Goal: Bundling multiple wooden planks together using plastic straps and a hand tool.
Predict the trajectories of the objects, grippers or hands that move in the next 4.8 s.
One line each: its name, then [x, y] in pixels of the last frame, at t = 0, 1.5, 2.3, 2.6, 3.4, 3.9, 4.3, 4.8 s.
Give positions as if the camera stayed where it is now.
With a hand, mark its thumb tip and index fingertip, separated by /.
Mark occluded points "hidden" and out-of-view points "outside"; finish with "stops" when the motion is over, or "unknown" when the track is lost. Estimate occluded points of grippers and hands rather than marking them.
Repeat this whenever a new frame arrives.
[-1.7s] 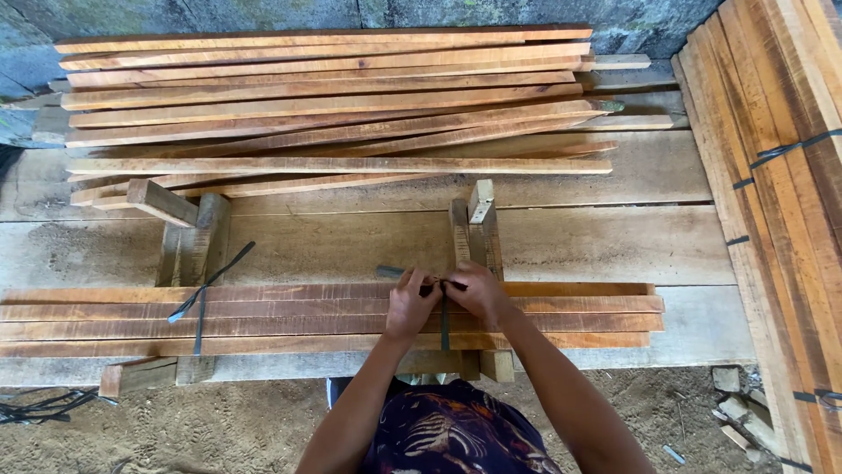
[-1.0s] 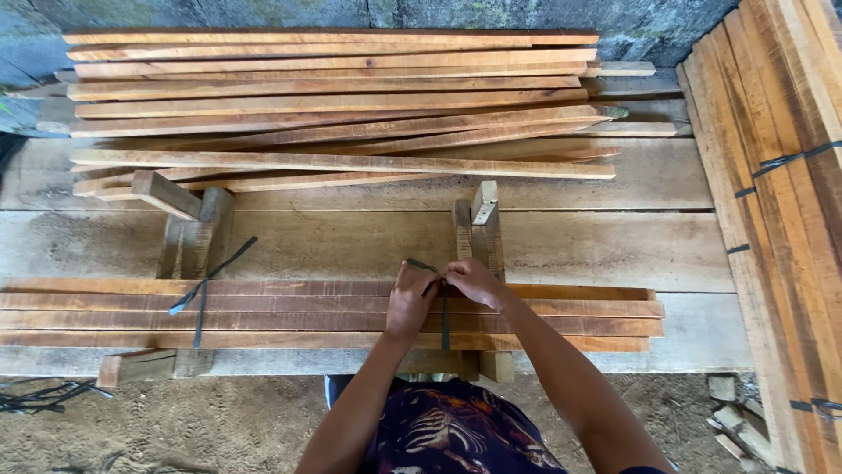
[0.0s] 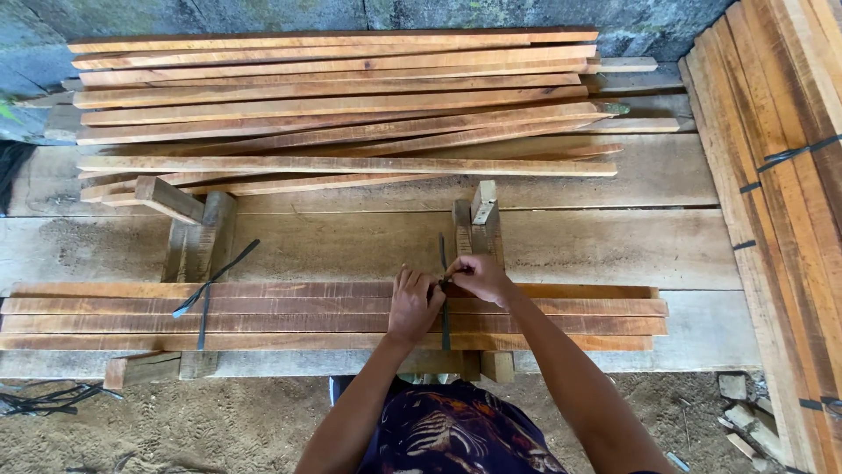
black plastic strap: [445, 290] [440, 291] [442, 288] [432, 288] [367, 322] stops
left hand: [440, 284]/[436, 287] [436, 284]/[433, 300] [433, 280]/[430, 300] [419, 273]/[424, 277] [290, 295]/[276, 274] [278, 301]/[266, 268] [284, 347]/[284, 296] [270, 326]/[287, 289]
right hand: [452, 279]/[447, 276] [454, 267]/[454, 267] [456, 259]/[456, 267] [437, 258]/[441, 263] [423, 281]/[436, 279] [400, 302]/[406, 279] [379, 350]/[385, 298] [413, 333]/[383, 289]

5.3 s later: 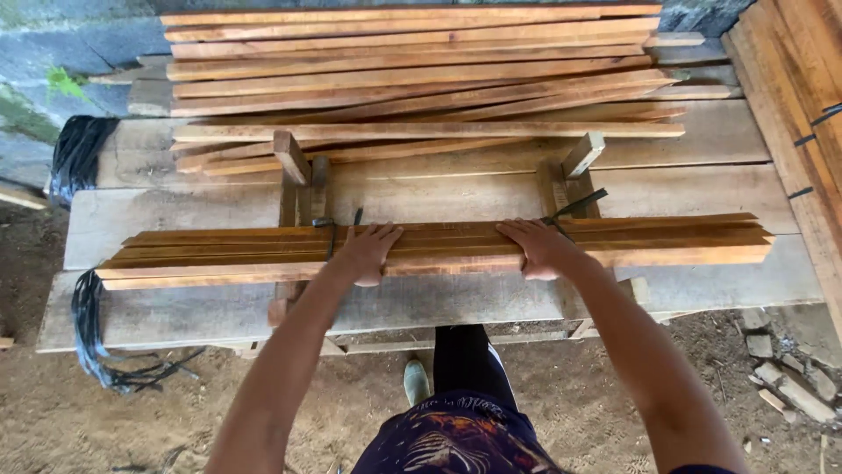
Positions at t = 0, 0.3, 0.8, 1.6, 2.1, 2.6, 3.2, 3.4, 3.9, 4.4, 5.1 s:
strapped bundle of wooden planks: [441, 249] [437, 236] [439, 221] [437, 219] [434, 215] [432, 219] [430, 222] [432, 222] [444, 219] [440, 220] [437, 214]
left hand: [382, 273]/[402, 231] [369, 255]/[382, 225] [364, 243]/[361, 206] [381, 235]/[385, 203] [380, 234]/[387, 202] [319, 242]/[321, 205] [323, 239]/[323, 205] [361, 240]/[354, 206] [401, 237]/[395, 206] [441, 238]/[440, 200] [538, 228]/[531, 196]
right hand: [527, 272]/[499, 225] [528, 253]/[509, 225] [515, 238]/[520, 196] [474, 229]/[475, 201] [473, 228]/[475, 199] [528, 228]/[532, 198] [524, 230]/[535, 201] [521, 232]/[535, 200] [518, 232]/[530, 197] [530, 233]/[528, 193] [628, 224]/[630, 196]

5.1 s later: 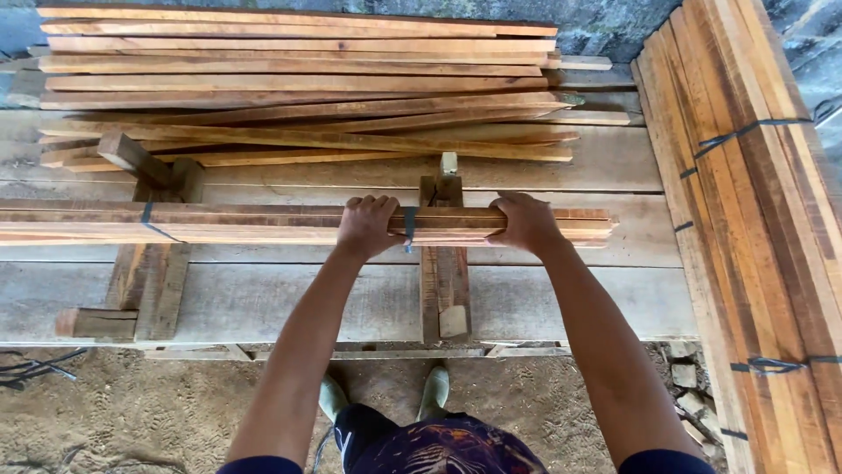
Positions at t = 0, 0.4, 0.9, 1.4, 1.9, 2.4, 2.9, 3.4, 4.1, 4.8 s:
strapped bundle of wooden planks: [274, 224] [270, 231] [272, 229] [276, 229] [287, 234] [303, 235] [283, 227] [275, 228] [263, 228] [299, 234]
left hand: [399, 242]/[391, 210] [397, 245]/[390, 218] [396, 245]/[391, 217] [398, 245]/[395, 217] [372, 247]/[375, 210] [238, 252]/[222, 216] [233, 246]/[221, 205] [229, 247]/[214, 208] [226, 244]/[212, 208] [204, 252]/[192, 215]
right hand: [486, 243]/[495, 214] [493, 245]/[494, 221] [495, 248]/[497, 226] [428, 251]/[437, 224] [415, 249]/[427, 221] [420, 255]/[440, 224] [311, 244]/[315, 213] [300, 248]/[314, 219] [272, 244]/[295, 215] [208, 255]/[226, 223]

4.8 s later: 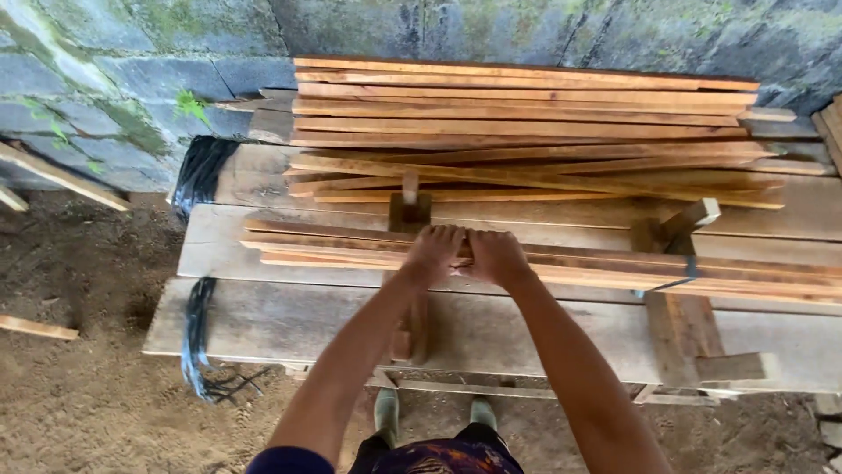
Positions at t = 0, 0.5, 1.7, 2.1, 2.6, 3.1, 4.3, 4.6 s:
left hand: [442, 273]/[448, 239] [357, 264]/[355, 230] [257, 215]/[271, 212] [258, 216]/[273, 215] [240, 225]/[253, 221] [239, 227]/[257, 227] [256, 221]/[262, 225] [254, 215]/[272, 214]
right hand: [457, 277]/[471, 249] [441, 272]/[453, 244] [386, 265]/[403, 231] [383, 264]/[395, 229] [385, 262]/[394, 233] [383, 263]/[388, 233] [359, 260]/[388, 233] [367, 263]/[386, 232]

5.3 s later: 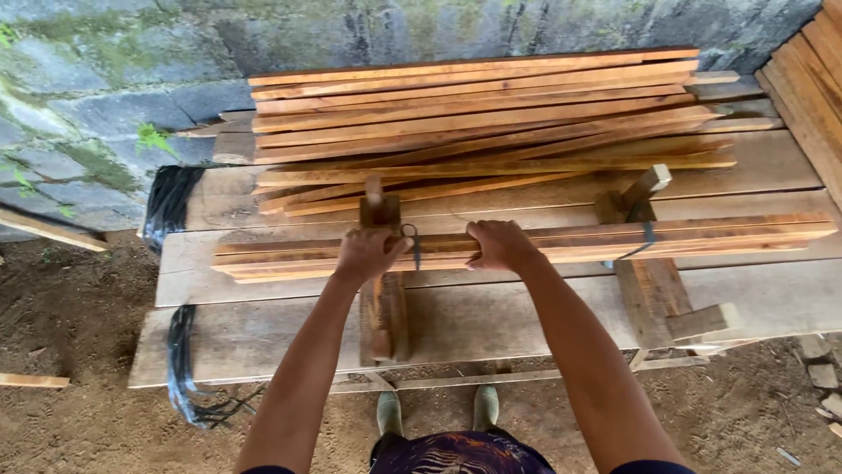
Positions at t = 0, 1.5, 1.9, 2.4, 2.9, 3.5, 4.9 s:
strapped bundle of wooden planks: [520, 248] [533, 246] [520, 245] [530, 272] [518, 263] [523, 241] [521, 251]
left hand: [404, 246]/[390, 241] [494, 265]/[494, 220] [491, 266]/[469, 240] [495, 289]/[481, 262] [497, 274]/[474, 246] [475, 238]/[468, 215] [431, 282]/[460, 245]
right hand: [472, 268]/[474, 237] [559, 256]/[569, 232] [549, 257]/[575, 229] [559, 287]/[578, 258] [554, 270]/[567, 243] [548, 234]/[557, 208] [594, 267]/[584, 229]

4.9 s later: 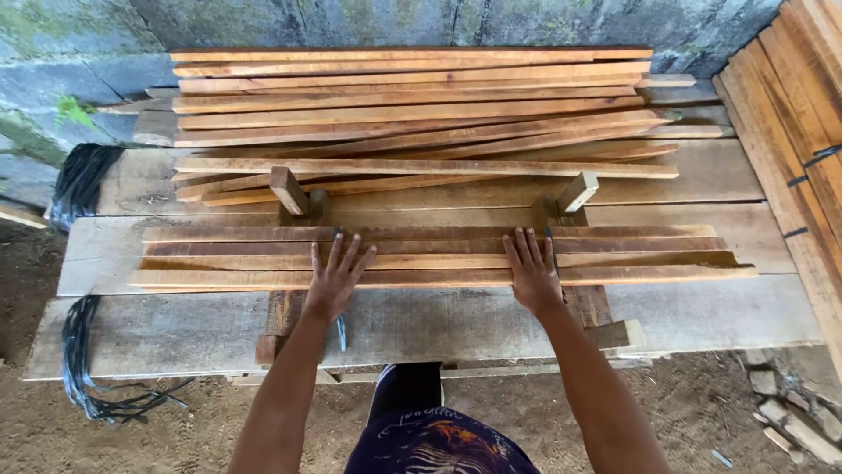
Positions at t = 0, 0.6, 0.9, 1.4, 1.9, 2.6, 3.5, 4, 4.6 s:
strapped bundle of wooden planks: [441, 257] [441, 257] [438, 239] [438, 212] [441, 213] [443, 211] [444, 214] stops
left hand: [350, 284]/[374, 249] [344, 281]/[374, 241] [334, 261]/[369, 223] [343, 209]/[358, 197] [396, 223]/[380, 200] [402, 227]/[374, 205] [438, 230]/[429, 194] [428, 229]/[435, 193] [430, 230]/[434, 198]
right hand: [517, 276]/[505, 237] [520, 278]/[504, 232] [534, 264]/[509, 225] [535, 219]/[530, 184] [498, 222]/[517, 196] [452, 219]/[475, 199] [456, 223]/[475, 196] [486, 231]/[487, 197] [482, 230]/[487, 200]

